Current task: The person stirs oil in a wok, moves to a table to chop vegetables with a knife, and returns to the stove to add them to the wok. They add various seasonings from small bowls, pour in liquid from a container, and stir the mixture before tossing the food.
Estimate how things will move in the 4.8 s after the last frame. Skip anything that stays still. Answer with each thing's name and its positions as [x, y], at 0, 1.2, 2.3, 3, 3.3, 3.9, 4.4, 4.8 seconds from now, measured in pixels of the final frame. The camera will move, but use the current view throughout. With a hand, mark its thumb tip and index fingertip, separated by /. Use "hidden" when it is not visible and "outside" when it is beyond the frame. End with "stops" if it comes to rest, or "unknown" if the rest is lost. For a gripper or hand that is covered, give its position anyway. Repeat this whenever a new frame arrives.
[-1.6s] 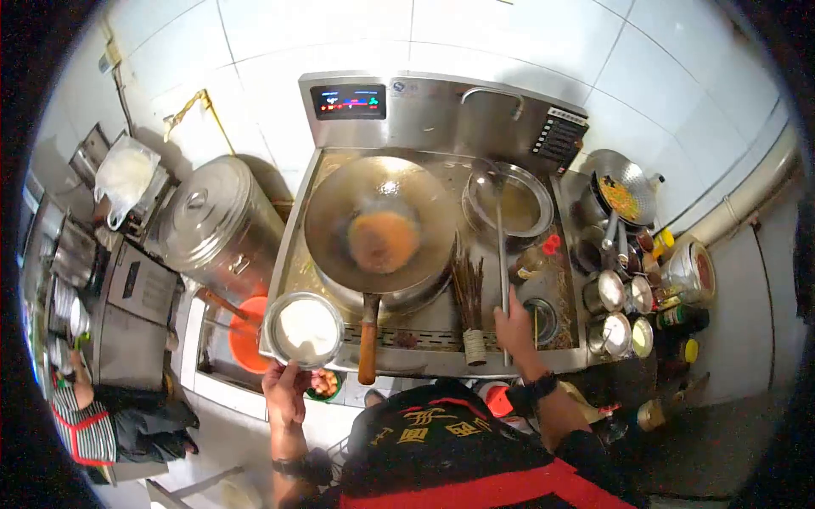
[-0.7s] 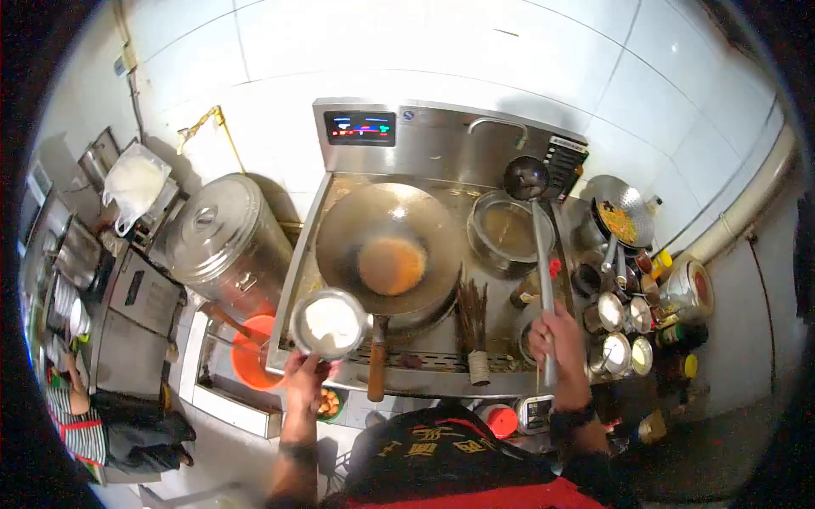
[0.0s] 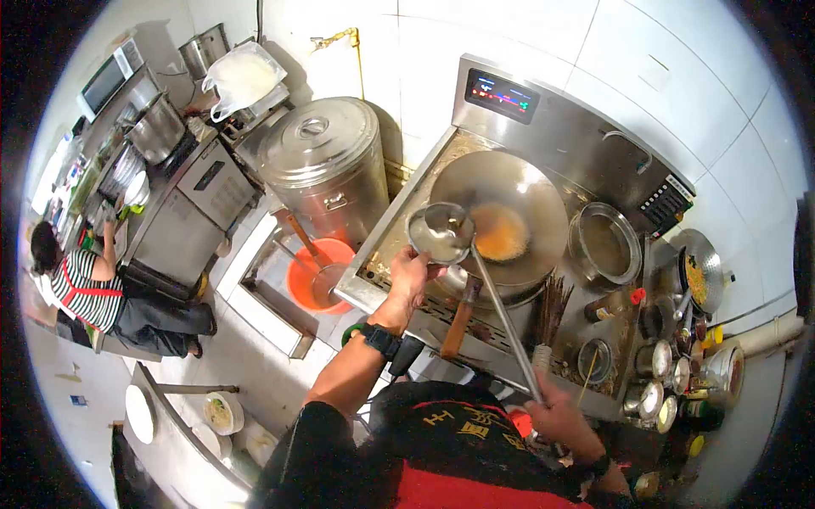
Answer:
small steel bowl of starch slurry: [437, 235] [484, 227] [495, 209] [496, 198] [494, 196] [498, 191] [499, 184] [509, 178]
long-handled steel ladle: [490, 290] [533, 279] [542, 290] [541, 279] [535, 286] stops
left hand: [427, 253]/[430, 248] [474, 239]/[474, 238] [484, 226]/[482, 228] [488, 211]/[479, 211] [485, 208]/[476, 208] [488, 204]/[480, 205] [486, 198]/[478, 198] [497, 191]/[492, 196]
right hand: [528, 404]/[537, 363] [552, 388]/[562, 352] [547, 341]/[545, 317] [546, 340]/[546, 314] [549, 339]/[546, 319] [536, 329]/[536, 309] [550, 338]/[546, 319] [547, 339]/[544, 319]

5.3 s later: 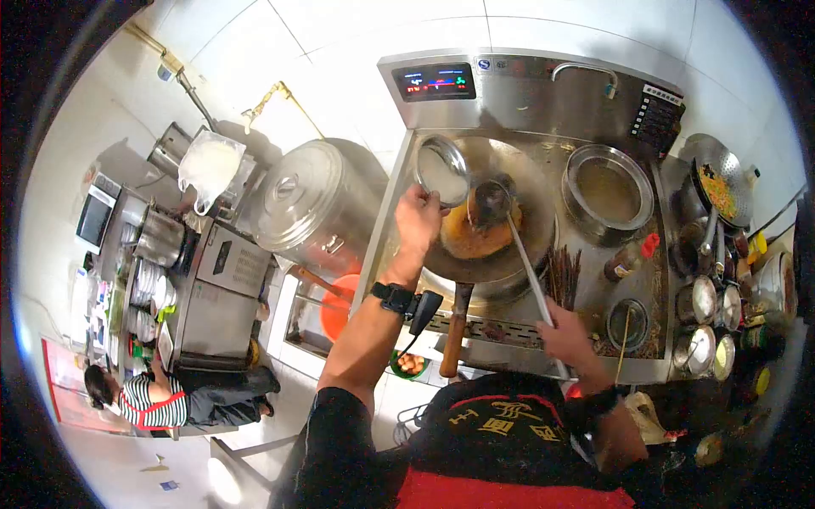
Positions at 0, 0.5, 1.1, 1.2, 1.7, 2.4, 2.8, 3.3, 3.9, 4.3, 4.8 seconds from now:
small steel bowl of starch slurry: [442, 172] [441, 164] [432, 159] [434, 156] [443, 144] [451, 142] [452, 141] [456, 143] [569, 219] [751, 332] [737, 358]
long-handled steel ladle: [526, 263] [514, 262] [545, 263] [542, 265] [524, 270] [528, 276] [526, 273] [527, 259] [536, 267] stops
left hand: [436, 192]/[434, 198] [435, 187]/[430, 192] [426, 184]/[424, 191] [428, 180]/[424, 190] [434, 172]/[426, 180] [437, 172]/[430, 175] [442, 174]/[434, 177] [446, 174]/[435, 179] [548, 243]/[549, 240] [720, 275]/[719, 267] [721, 234]/[719, 242]
right hand: [536, 327]/[535, 303] [532, 321]/[534, 291] [565, 341]/[573, 311] [559, 339]/[566, 312] [535, 327]/[533, 306] [545, 332]/[543, 310] [548, 338]/[551, 314] [544, 317]/[544, 296] [597, 317]/[599, 300] [750, 363]/[746, 361] [725, 378]/[731, 376]

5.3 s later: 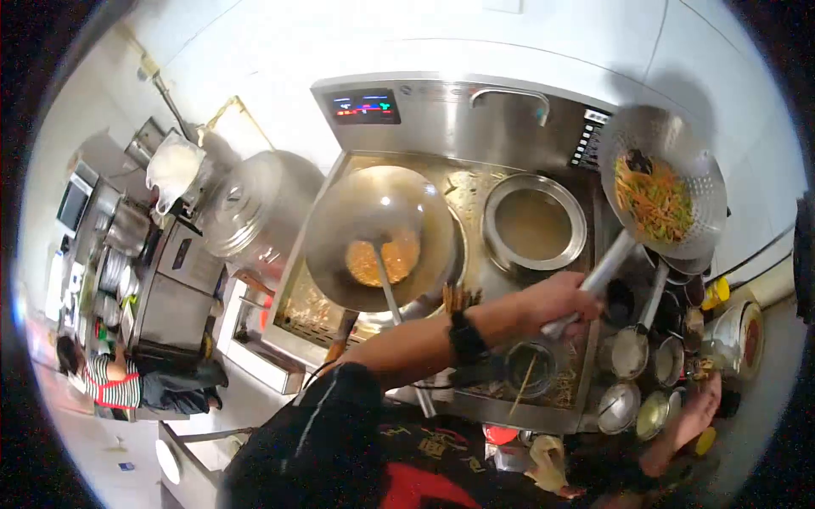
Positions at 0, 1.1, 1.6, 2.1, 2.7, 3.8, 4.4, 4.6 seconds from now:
long-handled steel ladle: [391, 303] [343, 276] [333, 261] [370, 262] [396, 273] [374, 283] [379, 296] [387, 316]
perforated steel strainer: [662, 182] [326, 218] [319, 195] [313, 200] [320, 198] [319, 202] [275, 186] [271, 183]
left hand: [599, 314]/[594, 310] [290, 352]/[286, 345] [275, 334]/[273, 329] [274, 340]/[271, 339] [277, 343]/[274, 338] [264, 355]/[260, 349] [241, 334]/[243, 329] [234, 337]/[240, 329]
right hand: [704, 394]/[706, 380] [366, 363]/[370, 337] [377, 367]/[378, 341] [416, 366]/[415, 340] [432, 378]/[432, 351] [413, 383]/[414, 358] [405, 376]/[412, 350] [420, 391]/[427, 364]

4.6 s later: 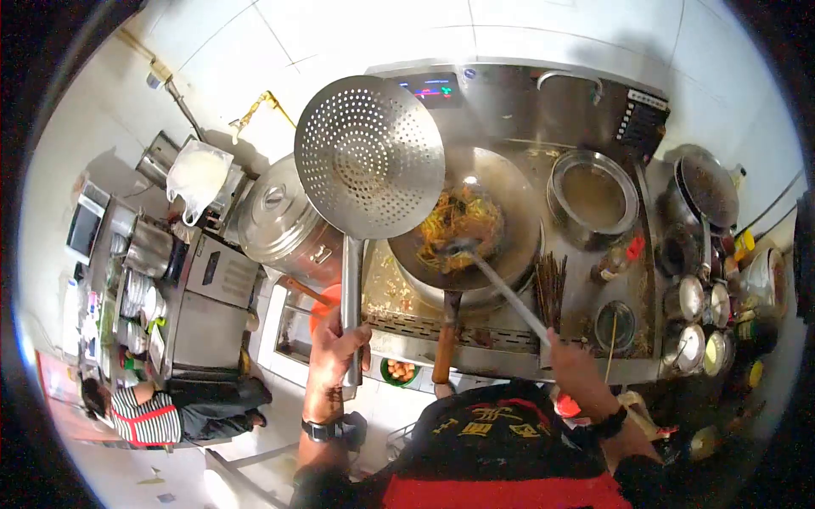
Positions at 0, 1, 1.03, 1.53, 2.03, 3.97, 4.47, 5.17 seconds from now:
long-handled steel ladle: [502, 288] [516, 252] [513, 257] [502, 259] [486, 246] hidden [243, 466] [187, 493]
perforated steel strainer: [369, 158] [731, 185] [729, 186] hidden hidden hidden hidden hidden
wok with wooden handle: [463, 219] [463, 219] [463, 219] [463, 219] [463, 219] hidden [234, 483] outside
left hand: [367, 329]/[367, 319] [712, 217]/[719, 224] [717, 221]/[724, 228] [470, 429]/[484, 416] [423, 398]/[432, 395] unknown
right hand: [547, 355]/[549, 327] [554, 343]/[556, 327] [555, 345]/[555, 326] [537, 313]/[535, 292] [505, 292]/[506, 273] unknown

